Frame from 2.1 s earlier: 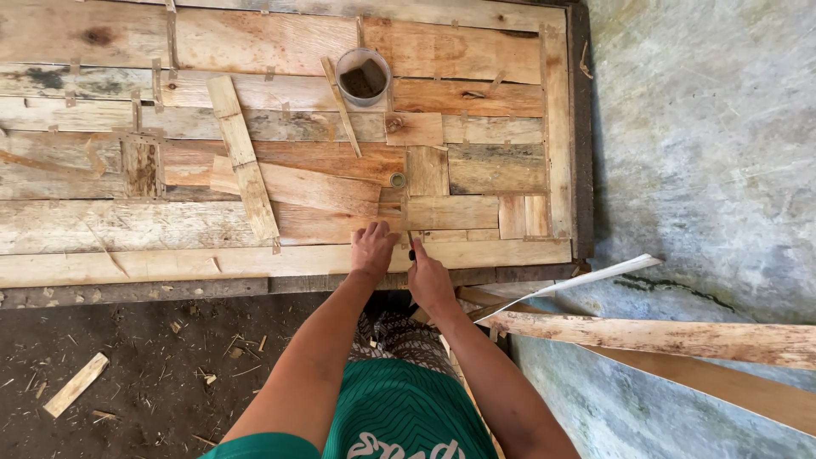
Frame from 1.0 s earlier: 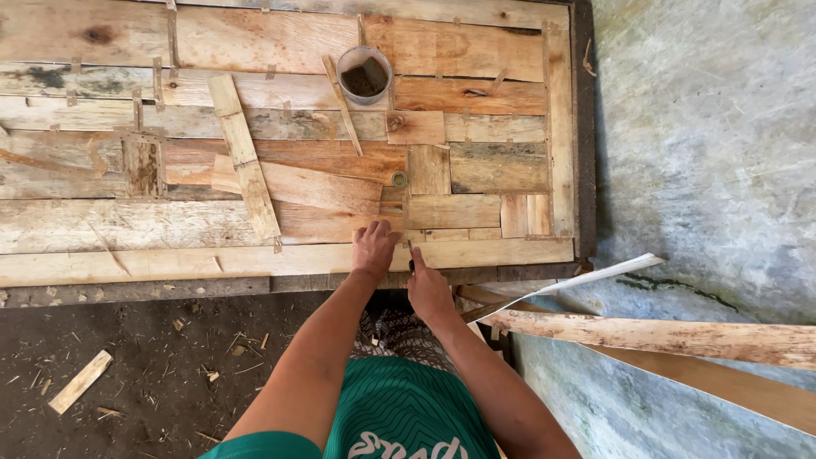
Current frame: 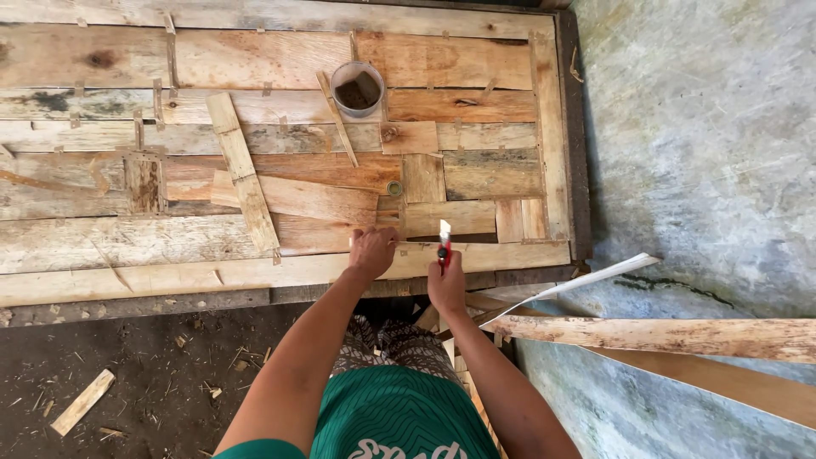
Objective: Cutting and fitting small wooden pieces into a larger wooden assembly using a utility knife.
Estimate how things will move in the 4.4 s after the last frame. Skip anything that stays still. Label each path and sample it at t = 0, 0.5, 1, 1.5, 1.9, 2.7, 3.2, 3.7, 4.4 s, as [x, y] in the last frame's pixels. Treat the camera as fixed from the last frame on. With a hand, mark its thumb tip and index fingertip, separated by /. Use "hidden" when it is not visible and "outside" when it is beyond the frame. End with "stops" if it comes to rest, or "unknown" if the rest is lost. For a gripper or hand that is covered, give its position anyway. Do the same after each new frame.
red utility knife: [444, 247] [439, 242] [426, 229] [431, 235] [436, 246] [431, 240] stops
narrow wood veneer strip: [431, 246] [443, 217] [452, 208] [456, 213] [457, 234] [470, 233] stops
left hand: [393, 245]/[396, 241] [395, 234]/[395, 229] [372, 217]/[370, 215] [403, 229]/[403, 230] [402, 236]/[402, 234] [404, 236]/[399, 232] [401, 237]/[398, 234] [401, 243]/[400, 239] [407, 244]/[404, 238]
right hand: [434, 260]/[440, 257] [427, 232]/[425, 233] [408, 222]/[410, 228] [413, 230]/[414, 238] [430, 249]/[439, 235] stops

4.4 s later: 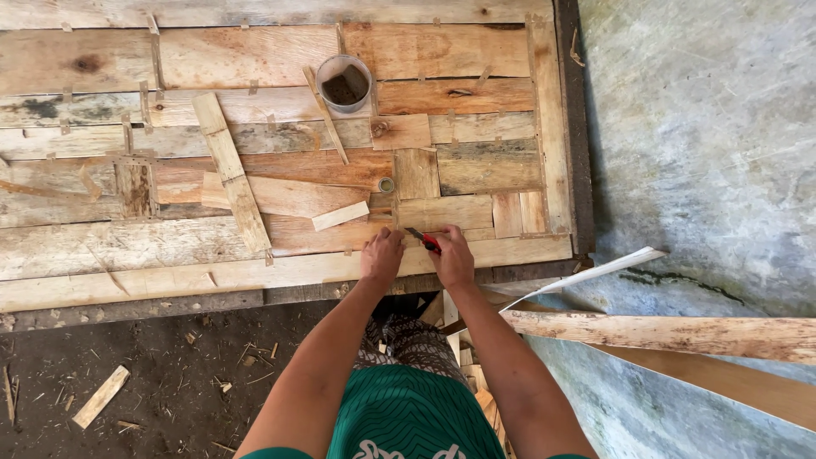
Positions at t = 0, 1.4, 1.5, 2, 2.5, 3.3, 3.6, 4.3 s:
red utility knife: [428, 241] [431, 252] [431, 251] [432, 253] [431, 254] [453, 247] stops
left hand: [403, 246]/[401, 240] [402, 249]/[398, 233] [402, 248]/[399, 233] [401, 249]/[399, 234] [399, 246]/[403, 233] [396, 253]/[409, 239] [396, 258]/[411, 232] [412, 256]/[415, 230]
right hand: [431, 252]/[429, 236] [431, 260]/[442, 259] [432, 260]/[443, 258] [431, 261]/[441, 257] [429, 262]/[440, 259] [446, 257]/[465, 234] stops

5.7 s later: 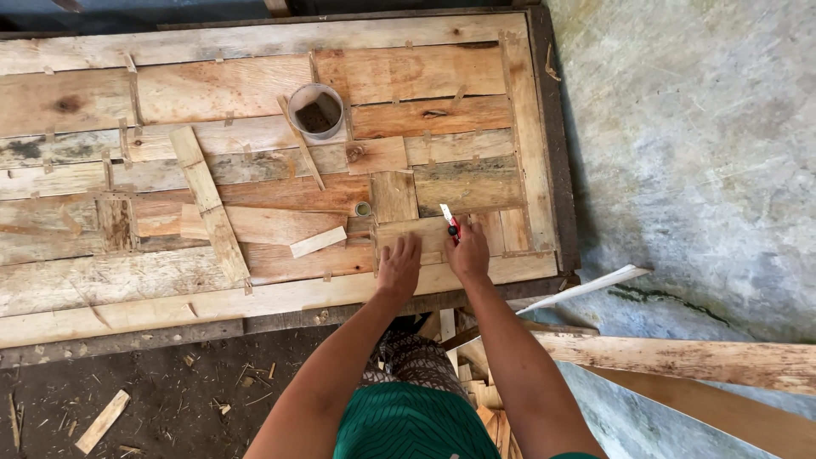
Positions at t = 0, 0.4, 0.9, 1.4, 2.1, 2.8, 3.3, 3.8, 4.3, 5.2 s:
red utility knife: [451, 226] [454, 224] [454, 225] [454, 229] [370, 223] [274, 187] [272, 177] [256, 179] stops
small tape roll: [362, 209] [362, 209] [362, 209] [362, 209] [362, 209] [362, 209] [362, 209] [358, 213] [355, 216] [333, 210]
brown paper tape strip: [36, 232] [36, 232] [36, 232] [36, 232] [36, 232] [36, 232] [36, 232] [142, 191] [283, 190] [326, 176]
left hand: [416, 266]/[417, 236] [415, 270]/[426, 238] [419, 269]/[425, 238] [419, 266]/[417, 246] [348, 259]/[347, 243] [235, 202]/[236, 191] [231, 188]/[227, 175] [263, 202]/[266, 201] [264, 191]/[271, 193] [307, 164]/[308, 170]
right hand: [449, 238]/[460, 217] [450, 235]/[467, 206] [449, 236]/[468, 209] [449, 245]/[462, 222] [352, 234]/[353, 233] [270, 218]/[263, 198] [269, 211]/[273, 208] [294, 204]/[296, 184] [341, 219]/[345, 202] [323, 164]/[320, 166]

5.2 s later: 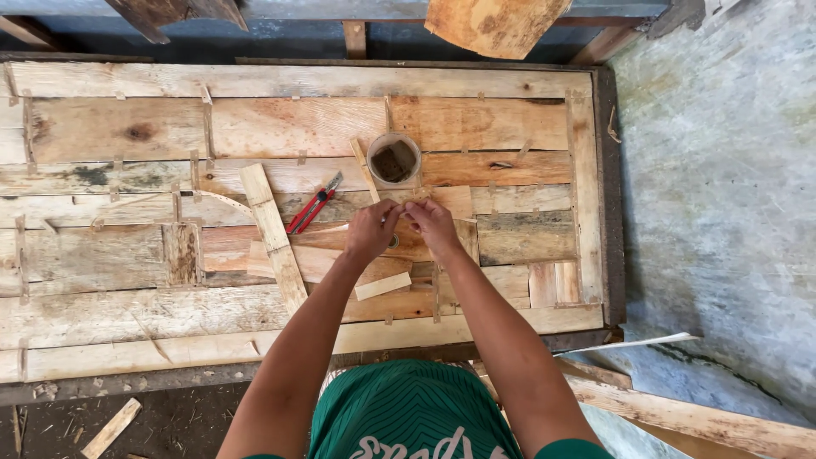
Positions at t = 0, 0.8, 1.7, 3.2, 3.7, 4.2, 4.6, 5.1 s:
brown paper tape strip: [398, 209] [410, 176] [417, 159] [406, 159] stops
left hand: [402, 208]/[399, 212] [391, 183]/[384, 189] [398, 156]/[390, 166] [395, 148]/[402, 153] [400, 151]/[399, 156] [395, 152]/[393, 150] [398, 156]/[393, 147] [402, 161]/[392, 143]
right hand: [410, 205]/[406, 206] [442, 161]/[442, 166] [397, 157]/[420, 150] [411, 149]/[407, 141] [424, 134]/[428, 145] [414, 143]/[427, 143] [399, 153]/[418, 157] [403, 154]/[416, 159]

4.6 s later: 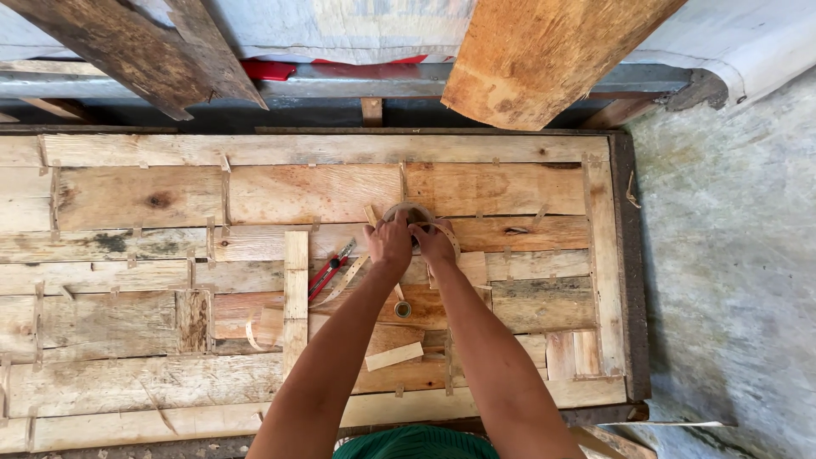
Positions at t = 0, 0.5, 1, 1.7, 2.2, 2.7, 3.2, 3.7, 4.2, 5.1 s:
brown paper tape strip: [418, 226] [419, 226] [403, 244] [384, 266] [376, 271] [370, 271] [371, 267] [375, 268] [433, 299] [491, 334]
left hand: [407, 230]/[402, 221] [410, 236]/[401, 218] [388, 260]/[383, 238] [342, 307]/[348, 302] [324, 316]/[329, 313] [317, 316]/[318, 309] [316, 318]/[319, 313] [319, 314]/[320, 313] [367, 329]/[366, 326] [438, 347]/[434, 346]
right hand: [408, 225]/[427, 227] [412, 226]/[425, 229] [414, 225]/[427, 232] [418, 222]/[429, 232] [422, 221]/[432, 229] [417, 221]/[437, 218] [426, 219]/[423, 219] [424, 224]/[427, 225] [497, 272]/[498, 272] [550, 327]/[551, 328]

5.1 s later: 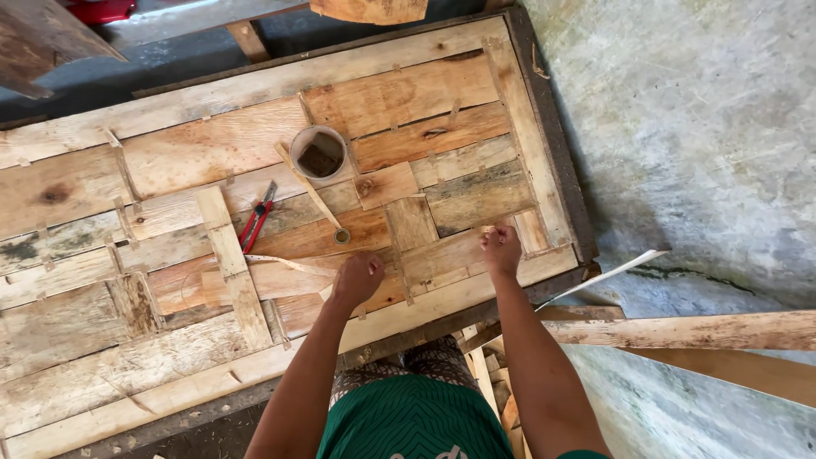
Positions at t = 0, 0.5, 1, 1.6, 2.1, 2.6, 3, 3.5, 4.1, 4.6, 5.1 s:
left hand: [381, 268]/[378, 269] [377, 258]/[374, 260] stops
right hand: [491, 227]/[493, 228] [489, 220]/[490, 224] [487, 221]/[491, 225] [486, 222]/[492, 225] [491, 223]/[494, 225] [485, 217]/[496, 226] [476, 223]/[494, 226] [473, 225]/[493, 226] [466, 225]/[491, 226] [460, 226]/[487, 225] [458, 228]/[486, 226]

